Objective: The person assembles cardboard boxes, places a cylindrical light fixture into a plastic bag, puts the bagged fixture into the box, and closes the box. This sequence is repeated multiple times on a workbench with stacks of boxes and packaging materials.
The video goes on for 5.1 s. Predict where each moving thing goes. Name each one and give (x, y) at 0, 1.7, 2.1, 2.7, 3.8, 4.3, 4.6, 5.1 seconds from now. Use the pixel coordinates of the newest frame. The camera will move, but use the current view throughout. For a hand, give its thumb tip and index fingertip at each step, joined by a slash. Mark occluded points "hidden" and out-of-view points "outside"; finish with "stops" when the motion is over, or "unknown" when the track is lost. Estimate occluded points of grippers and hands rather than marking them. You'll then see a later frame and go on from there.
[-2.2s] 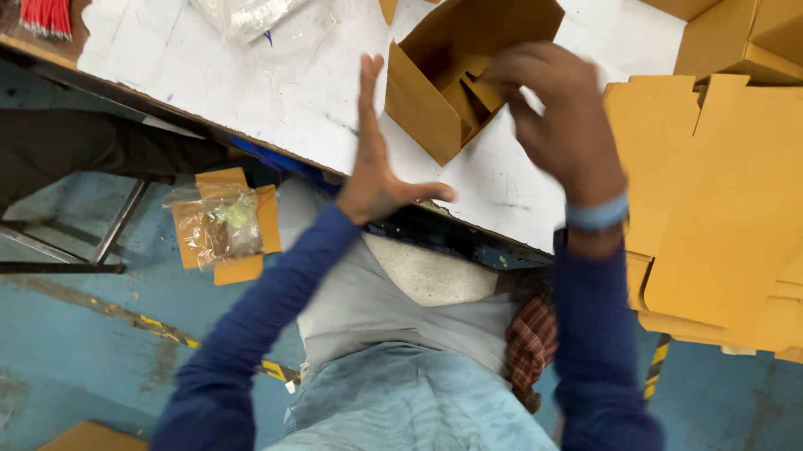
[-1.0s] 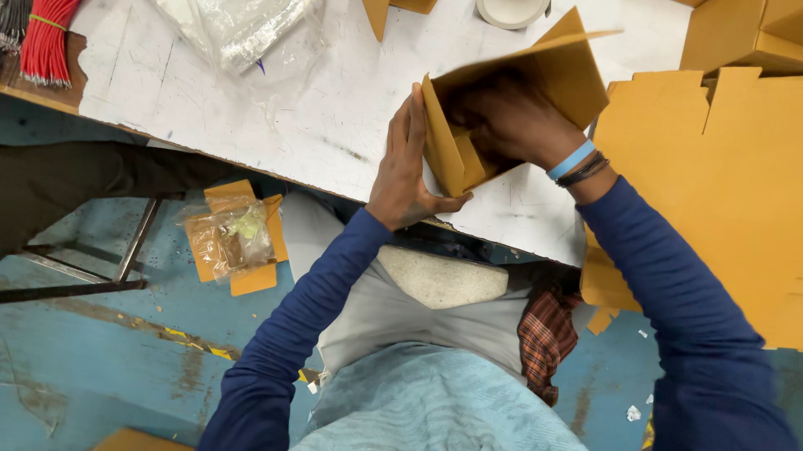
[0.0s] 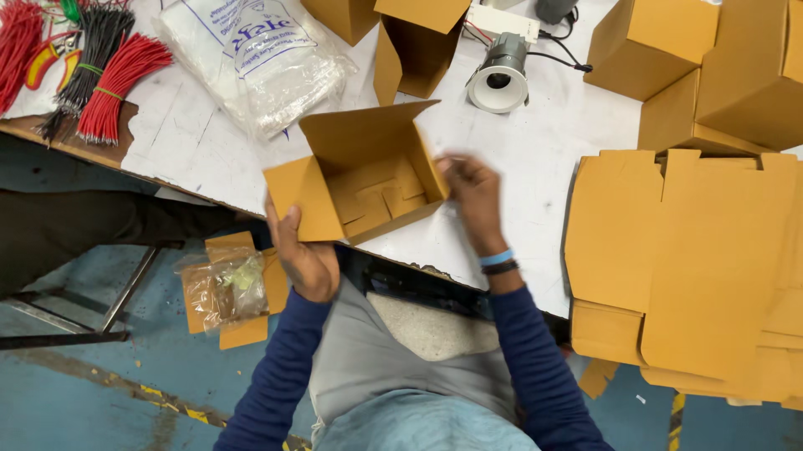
brown cardboard box: (364, 175) (422, 141) stops
grey and white cylindrical light fixture: (499, 75) (515, 223) (515, 223) hidden (514, 229) stops
clear plastic bag: hidden hidden hidden hidden (222, 279) (245, 339) (303, 294) (405, 327)
right hand: (445, 165)/(442, 154) (528, 247)/(539, 214) (525, 250)/(539, 216) unknown

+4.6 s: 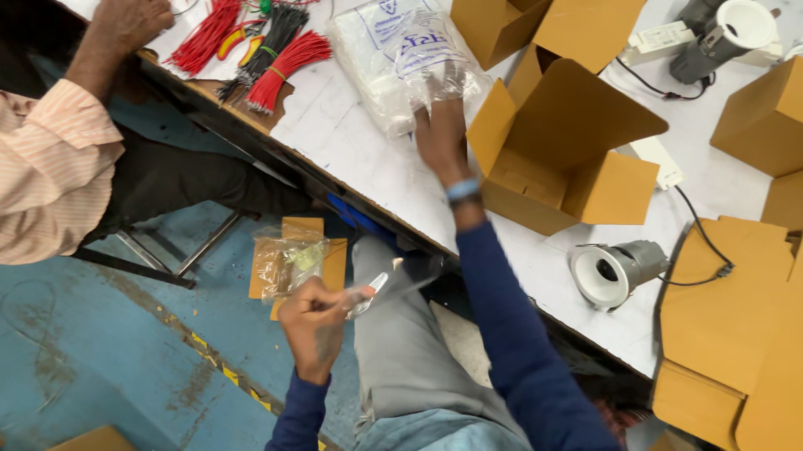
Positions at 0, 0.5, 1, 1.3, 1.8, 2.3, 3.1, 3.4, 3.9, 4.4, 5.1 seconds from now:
grey and white cylindrical light fixture: (615, 272) (615, 272) (615, 272) (615, 272) (615, 272) (600, 277) (614, 262) (614, 262) (614, 262) (610, 300) (606, 300)
clear plastic bag: (395, 282) (489, 337) (555, 380) (599, 438) (552, 403) (462, 320) (498, 350) (506, 390) (611, 334) (649, 294) (612, 295)
left hand: (357, 286)/(339, 301) (463, 316)/(431, 315) (519, 348)/(524, 317) (566, 383)/(564, 360) (520, 313)/(527, 318) (466, 255)/(479, 270) (515, 315)/(523, 285) (536, 342)/(554, 308) (588, 278)/(578, 271) (605, 246)/(593, 251) (552, 287)/(566, 263)
right hand: (409, 105)/(420, 78) (506, 318)/(508, 314) (608, 349)/(609, 323) (610, 373)/(590, 357) (627, 366)/(606, 355) (589, 276)/(614, 249) (603, 352)/(570, 334) (583, 374)/(556, 358) (642, 317)/(645, 310) (655, 291)/(655, 286) (646, 311)/(651, 293)

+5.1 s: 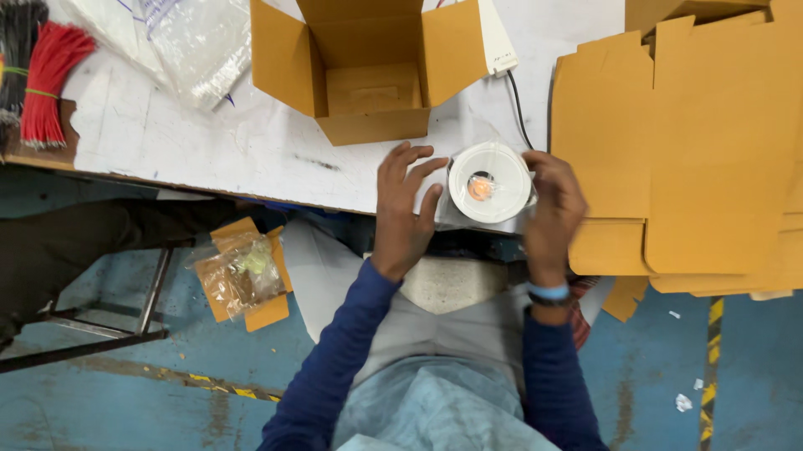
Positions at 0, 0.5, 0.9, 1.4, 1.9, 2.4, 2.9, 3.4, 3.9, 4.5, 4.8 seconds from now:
brown cardboard box: (370, 69) (370, 69) (377, 80) (396, 71) (404, 64) (406, 67) (404, 67) (399, 57) (409, 59) (416, 69) (415, 69)
grey and white cylindrical light fixture: (489, 183) (581, 182) (361, 57) (397, 76) (419, 98) (441, 106) (429, 108) hidden hidden hidden hidden
white LED driver with cable: (497, 38) (497, 38) (497, 38) (497, 38) (497, 38) (466, 172) (515, 170) (395, 41) (385, 45) (391, 54) (389, 58)
clear plastic bag: (492, 175) (571, 188) (305, 92) (369, 87) (388, 102) (433, 104) (421, 107) hidden hidden hidden hidden
left hand: (440, 192)/(439, 162) (379, 171)/(378, 148) (344, 144)/(364, 118) (376, 142)/(381, 128) (431, 116)/(414, 66) (446, 112)/(449, 76) (440, 101)/(429, 102) (446, 109)/(428, 98) (436, 118)/(431, 104) (444, 119)/(430, 108) (446, 119)/(424, 114)
right hand: (524, 177)/(529, 156) (515, 205)/(558, 163) (422, 77)/(385, 7) (428, 72)/(422, 56) (545, 111)/(559, 101) (466, 180)/(505, 143) (508, 184)/(564, 149) (437, 62)/outside (387, 66)/(377, 22) (408, 68)/(386, 34) (411, 87)/(382, 57)

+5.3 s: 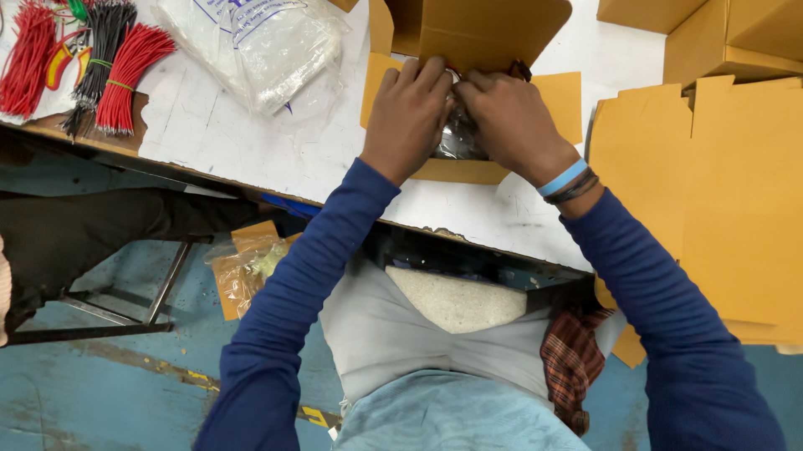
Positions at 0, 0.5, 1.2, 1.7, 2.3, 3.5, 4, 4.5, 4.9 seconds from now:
brown cardboard box: (474, 100) (471, 100) (472, 97) (474, 104) (479, 105) (470, 114) (483, 130) (471, 129) (471, 124)
grey and white cylindrical light fixture: (459, 132) (449, 150) (475, 146) (475, 146) (475, 146) (475, 146) hidden hidden hidden
white LED driver with cable: (454, 85) (453, 90) (451, 96) (489, 114) (489, 114) hidden hidden hidden hidden
clear plastic bag: (459, 135) (449, 153) (475, 145) (475, 145) (475, 145) hidden hidden hidden hidden
left hand: (448, 103)/(446, 82) (428, 102)/(437, 91) (409, 71)/(378, 28) (457, 101)/(452, 68) (459, 79)/(456, 56) (475, 70)/(454, 45) (462, 176)/(458, 133) (456, 194)/(470, 158) (459, 187)/(467, 143)
right hand: (471, 108)/(466, 94) (454, 104)/(459, 90) (478, 109)/(464, 95) (537, 110)/(540, 94) (511, 160)/(551, 106) (473, 152)/(482, 122) (511, 153)/(517, 127) (505, 170)/(525, 144) (478, 176)/(523, 144)

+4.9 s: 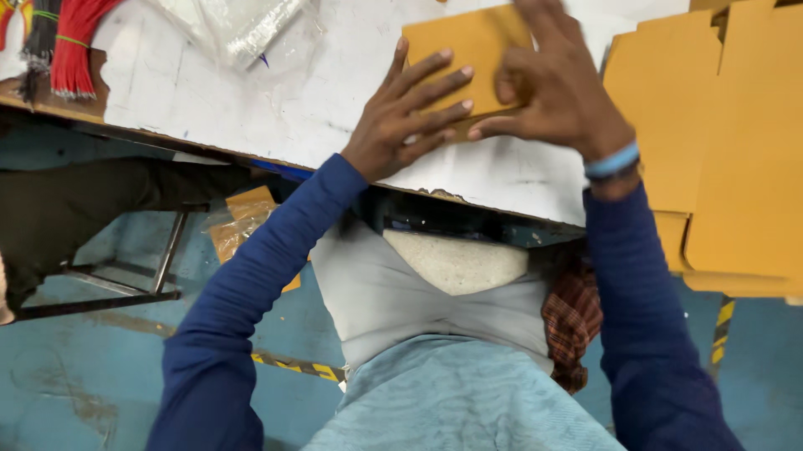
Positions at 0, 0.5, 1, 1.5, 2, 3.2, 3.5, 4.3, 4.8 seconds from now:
brown cardboard box: (467, 69) (476, 70) outside hidden hidden hidden hidden hidden hidden
brown cardboard box: (721, 138) (721, 138) (721, 138) (721, 138) (731, 138) (495, 225) (461, 251) (460, 294) (462, 310)
left hand: (456, 142)/(462, 92) (466, 140)/(413, 34) (445, 114)/(440, 80) (439, 111)/(436, 89) (433, 111)/(431, 92) (422, 200)/(428, 146) (395, 239)/(389, 192) (444, 295)/(428, 228) (446, 307)/(433, 295)
right hand: (476, 129)/(525, 90) (501, 117)/(525, 64) outside outside (743, 123)/outside (524, 257)/(615, 149) (502, 243)/(540, 181) (481, 291)/(500, 243) (469, 308)/(470, 276)

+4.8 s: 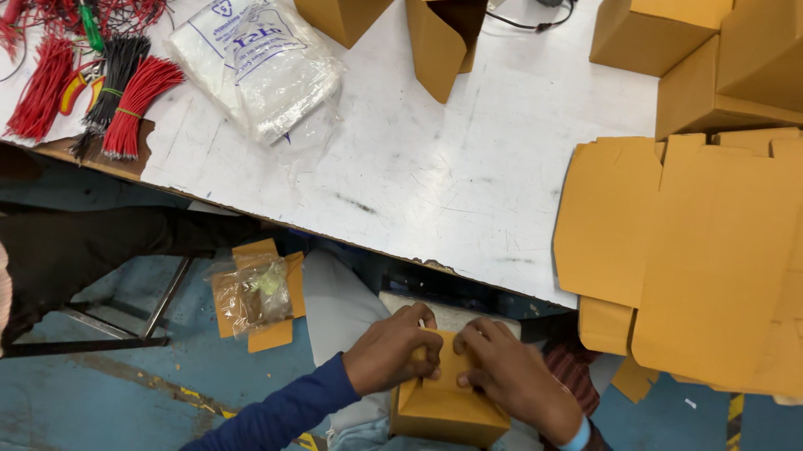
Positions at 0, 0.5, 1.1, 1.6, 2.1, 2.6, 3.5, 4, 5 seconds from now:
brown cardboard box: (449, 386) (444, 356) (420, 138) (425, 142) (407, 134) (414, 111) (411, 128) (423, 118) (423, 118)
grey and white cylindrical light fixture: outside outside outside outside outside outside (531, 179) (534, 178) (522, 190)
left hand: (435, 380)/(422, 366) (419, 388)/(419, 348) (358, 205)/(324, 161) (439, 213)/(344, 137) (433, 202)/(339, 132) (434, 190)/(353, 125) (440, 184)/(380, 110) (318, 117)/(329, 93) (467, 290)/(460, 257)
right hand: (459, 383)/(461, 348) (519, 325)/(511, 303) (475, 212)/(476, 191) (419, 179)/(416, 168) (465, 122)/(443, 111) outside (504, 208)/(549, 162) (500, 212)/(533, 183) (486, 250)/(481, 242)

